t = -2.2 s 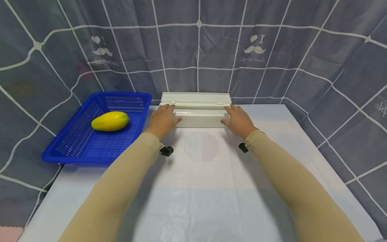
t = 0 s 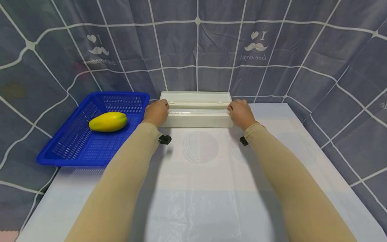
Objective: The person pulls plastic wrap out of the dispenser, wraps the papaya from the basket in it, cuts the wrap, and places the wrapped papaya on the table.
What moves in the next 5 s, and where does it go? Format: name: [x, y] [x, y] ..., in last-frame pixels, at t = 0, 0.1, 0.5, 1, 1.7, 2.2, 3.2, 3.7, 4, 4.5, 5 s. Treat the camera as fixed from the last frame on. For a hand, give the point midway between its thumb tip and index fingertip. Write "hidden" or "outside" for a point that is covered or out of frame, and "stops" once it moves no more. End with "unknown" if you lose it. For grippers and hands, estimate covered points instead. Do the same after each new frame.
clear plastic wrap sheet: hidden hidden [198, 112] [197, 111] [197, 109] [197, 107] [198, 101] [198, 97] [198, 94] [199, 91] [200, 86]
left hand: [165, 107] [165, 107] [165, 106] [164, 109] [161, 105] [160, 100] [157, 89] [155, 81] [154, 76] [152, 68] [148, 60]
right hand: [227, 109] [227, 108] [228, 107] [226, 109] [228, 106] [230, 101] [235, 91] [239, 84] [242, 79] [248, 71] [255, 64]

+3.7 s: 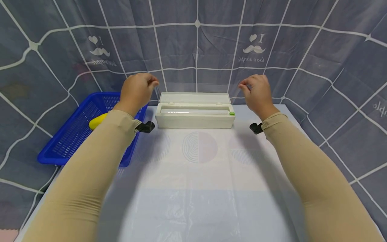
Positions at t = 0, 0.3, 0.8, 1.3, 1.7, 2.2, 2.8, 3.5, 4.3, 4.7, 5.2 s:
clear plastic wrap sheet: [197, 97] [198, 95] [199, 91] [199, 87] [199, 84] [199, 86] [199, 106] [198, 124] [197, 145] [197, 149] [196, 149]
left hand: [156, 82] [154, 77] [152, 69] [149, 61] [147, 56] [143, 61] [144, 92] [147, 130] [161, 159] [165, 168] [164, 179]
right hand: [238, 85] [241, 80] [246, 73] [253, 65] [256, 61] [258, 66] [260, 95] [252, 130] [236, 159] [228, 162] [227, 170]

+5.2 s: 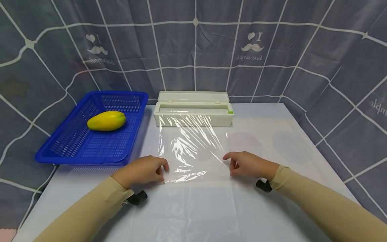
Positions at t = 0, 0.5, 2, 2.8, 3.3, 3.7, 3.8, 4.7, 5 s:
yellow papaya: [106, 121] [106, 121] [106, 121] [106, 121] [110, 121] [111, 121] [112, 121] [114, 111] [118, 104]
left hand: [163, 178] [161, 178] [148, 145] [104, 112] [101, 122] [102, 122] [103, 122] [108, 113] [112, 104]

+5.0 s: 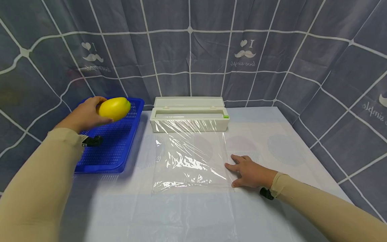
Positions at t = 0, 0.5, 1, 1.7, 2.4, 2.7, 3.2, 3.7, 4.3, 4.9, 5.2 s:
yellow papaya: [113, 110] [136, 110] [169, 126] [193, 146] [194, 151] [194, 151] [194, 152] [194, 153] stops
left hand: [108, 110] [131, 110] [164, 127] [188, 146] [189, 151] [189, 151] [190, 151] [190, 151] [179, 153] [154, 190] [151, 193]

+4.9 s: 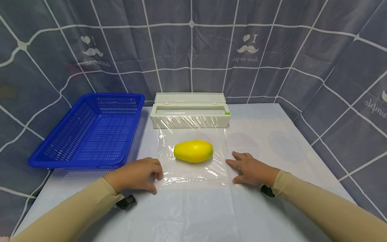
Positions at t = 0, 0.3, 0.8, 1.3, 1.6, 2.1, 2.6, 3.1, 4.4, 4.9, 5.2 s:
yellow papaya: [193, 151] [193, 151] [194, 159] [193, 163] [194, 161] [193, 149] [192, 147] [192, 143] [192, 139] stops
clear plastic wrap sheet: [193, 151] [193, 151] [193, 148] [193, 146] [193, 145] [193, 138] [194, 135] stops
left hand: [155, 187] [152, 190] [153, 186] [151, 183] [151, 180] [154, 160] [157, 144] [157, 138] [158, 134] [158, 131] [158, 130]
right hand: [227, 172] [228, 171] [231, 177] [230, 184] [231, 176] [231, 160] [229, 145] [227, 139] [226, 129] stops

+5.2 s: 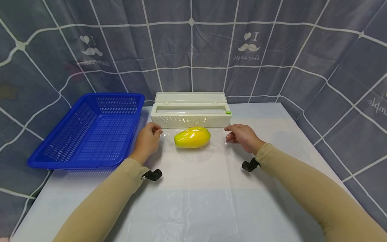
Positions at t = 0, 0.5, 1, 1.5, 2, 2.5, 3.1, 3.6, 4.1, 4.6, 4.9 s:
left hand: [158, 129] [183, 138] [183, 138] [184, 138] [184, 140] [184, 140] [185, 138] [187, 139] [186, 137] stops
right hand: [225, 129] [224, 129] [225, 131] [216, 128] [211, 133] [209, 132] [200, 137] [200, 136] [198, 135] [199, 139] [199, 135]

